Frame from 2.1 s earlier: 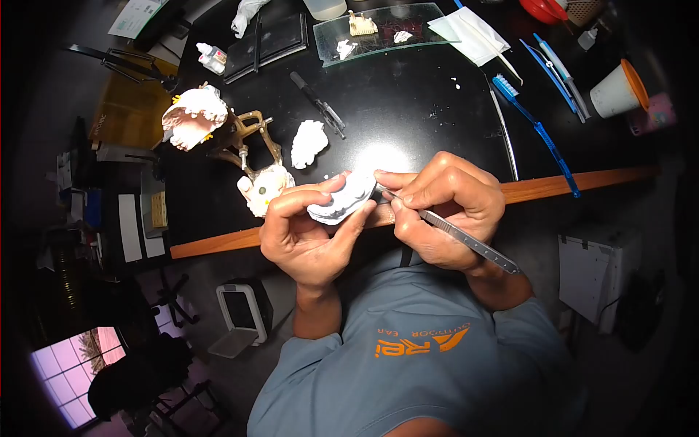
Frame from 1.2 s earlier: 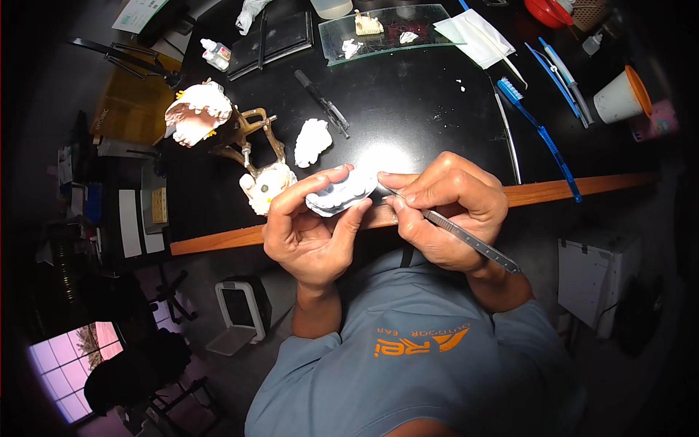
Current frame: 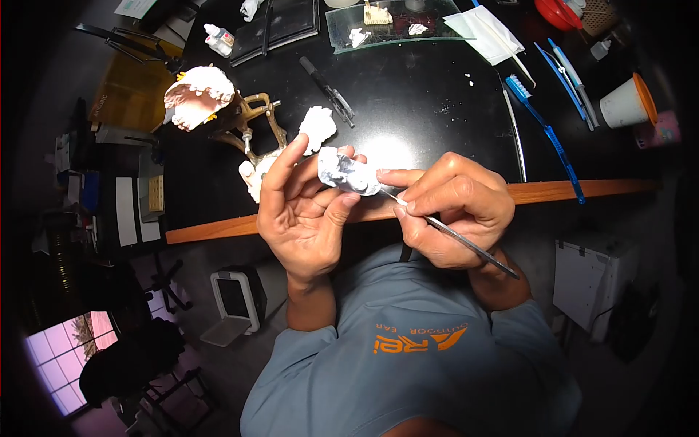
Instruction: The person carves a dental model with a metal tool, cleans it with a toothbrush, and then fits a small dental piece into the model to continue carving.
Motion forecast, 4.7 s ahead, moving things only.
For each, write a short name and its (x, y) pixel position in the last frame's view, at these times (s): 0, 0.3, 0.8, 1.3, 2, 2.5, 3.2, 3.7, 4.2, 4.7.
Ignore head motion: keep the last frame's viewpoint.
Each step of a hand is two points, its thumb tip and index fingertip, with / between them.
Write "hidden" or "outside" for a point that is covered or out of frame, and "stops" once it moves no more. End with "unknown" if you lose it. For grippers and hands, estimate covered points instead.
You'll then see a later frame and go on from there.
left hand: (354, 192)/(300, 136) (362, 192)/(317, 134) (376, 199)/(328, 137) (375, 198)/(332, 141) (373, 201)/(341, 146) (373, 200)/(342, 147) (374, 200)/(337, 144) (376, 199)/(334, 147) (378, 197)/(331, 149) (379, 199)/(310, 150)
right hand: (400, 207)/(410, 206) (397, 208)/(403, 204) (394, 209)/(397, 203) (394, 210)/(395, 204) (398, 207)/(398, 204) (399, 206)/(401, 208) (399, 210)/(406, 211) (398, 210)/(407, 212) (400, 206)/(413, 211) (401, 206)/(416, 212)

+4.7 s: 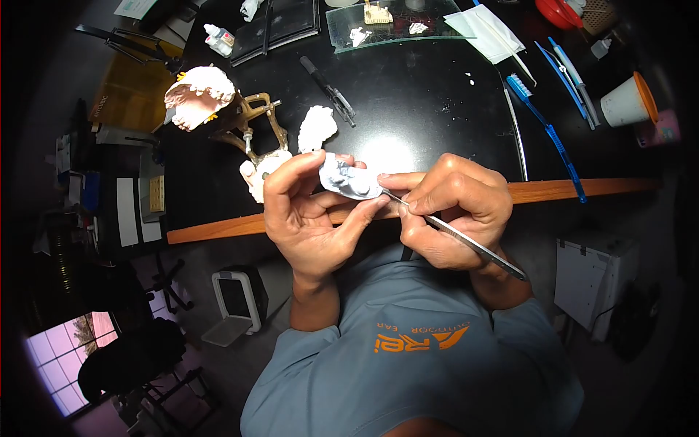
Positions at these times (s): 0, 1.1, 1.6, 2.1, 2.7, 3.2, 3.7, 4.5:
pale blue dental model: (349, 178) (349, 199) (349, 199) (350, 201) (350, 202) (343, 199) (344, 192) (337, 172)
metal scalpel: (454, 233) (449, 232) (450, 231) (451, 232) (453, 234) (458, 226) (460, 223) (533, 121)
left hand: (380, 198)/(311, 149) (380, 187)/(347, 181) (382, 188)/(350, 180) (383, 188)/(350, 181) (383, 190)/(350, 184) (393, 205)/(342, 176) (393, 199)/(339, 169) (371, 186)/(337, 155)
right hand: (402, 205)/(418, 211) (399, 206)/(407, 208) (398, 207)/(407, 206) (400, 206)/(409, 208) (401, 207)/(411, 211) (407, 201)/(418, 205) (409, 197)/(417, 201) (492, 120)/(503, 155)

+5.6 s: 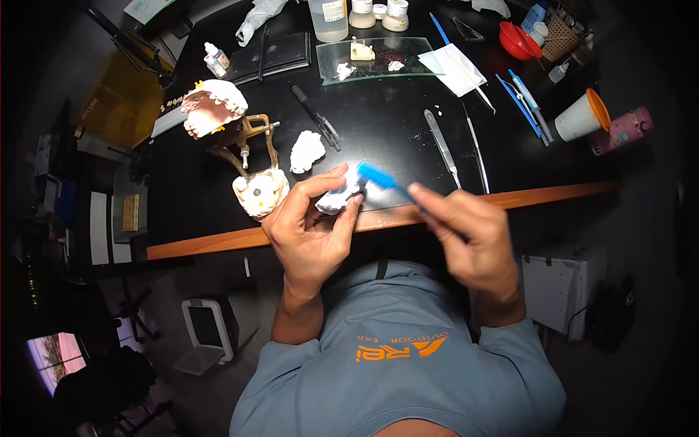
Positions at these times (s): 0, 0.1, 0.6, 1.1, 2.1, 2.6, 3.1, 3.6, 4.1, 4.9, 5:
pale blue dental model: (341, 191) (339, 191) (334, 190) (335, 190) (330, 190) (323, 191) (324, 193) (328, 194) (330, 193) (334, 194) (336, 197)
blue toothbrush: (415, 201) (414, 204) (426, 212) (420, 207) (424, 211) (433, 212) (410, 223) (457, 185) (460, 214) (500, 151) (525, 151)
left hand: (355, 196)/(341, 179) (352, 196)/(337, 178) (349, 195)/(330, 179) (351, 197)/(332, 180) (350, 195)/(327, 181) (345, 195)/(320, 182) (347, 195)/(320, 181) (348, 196)/(324, 183) (349, 196)/(327, 182) (352, 197)/(334, 184) (351, 197)/(336, 184)
right hand: (433, 219)/(415, 189) (429, 224)/(408, 193) (439, 228)/(420, 201) (432, 224)/(415, 196) (436, 220)/(419, 198) (445, 230)/(425, 204) (432, 243)/(404, 219) (470, 196)/(457, 172) (474, 223)/(457, 204) (510, 158)/(505, 136) (529, 156)/(528, 138)

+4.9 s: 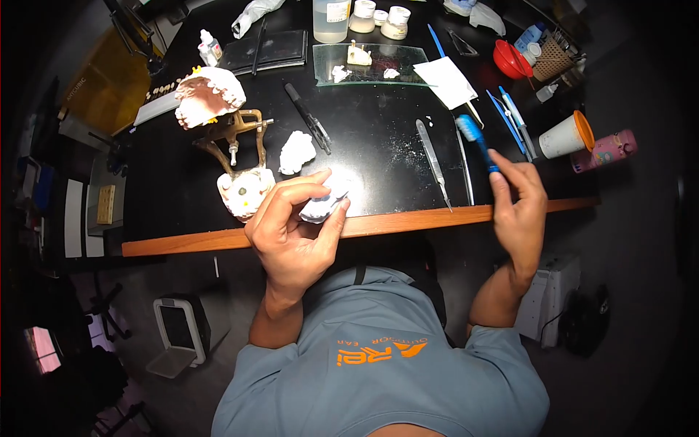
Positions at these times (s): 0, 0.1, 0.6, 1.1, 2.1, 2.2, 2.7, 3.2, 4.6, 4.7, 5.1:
pale blue dental model: (325, 198) (327, 201) (328, 203) (326, 210) (323, 210) (323, 210) (345, 201) (342, 199) (341, 205) stops
metal scalpel: (433, 160) (433, 160) (433, 160) (434, 154) (443, 152) (442, 154) (463, 154) (454, 176) (426, 210) stops
blue toothbrush: (490, 166) (513, 166) (510, 158) stops
left hand: (343, 202)/(327, 188) (341, 202)/(328, 188) (337, 204)/(332, 169) (336, 208)/(334, 179) (339, 211)/(333, 181) (339, 210)/(332, 181) (359, 198)/(356, 169) (354, 197)/(352, 168) (362, 194)/(351, 174) stops
right hand: (497, 172)/(494, 151) (514, 172)/(514, 154) (482, 160)/(484, 148) (443, 159)/(450, 160) (453, 161)/(457, 161) (454, 160)/(458, 161) (454, 158)/(462, 145) (423, 178)/(427, 170) (376, 195)/(393, 199) (376, 197)/(393, 200) (376, 198)/(389, 202)

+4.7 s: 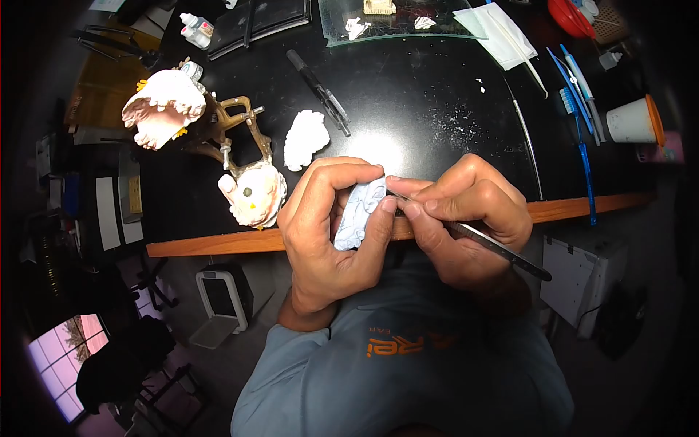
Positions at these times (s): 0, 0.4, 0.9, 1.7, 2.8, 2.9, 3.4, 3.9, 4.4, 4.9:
left hand: (388, 195)/(372, 170) (386, 198)/(370, 173) (388, 200)/(370, 173) (388, 200)/(370, 173) (387, 201)/(370, 176) (387, 200)/(371, 176) (386, 204)/(369, 176) (380, 203)/(369, 174) stops
right hand: (404, 205)/(427, 214) (404, 206)/(421, 216) (402, 208)/(419, 218) (402, 209)/(419, 216) (402, 210)/(420, 222) (402, 211)/(420, 223) (402, 213)/(424, 222) (397, 216)/(412, 221) stops

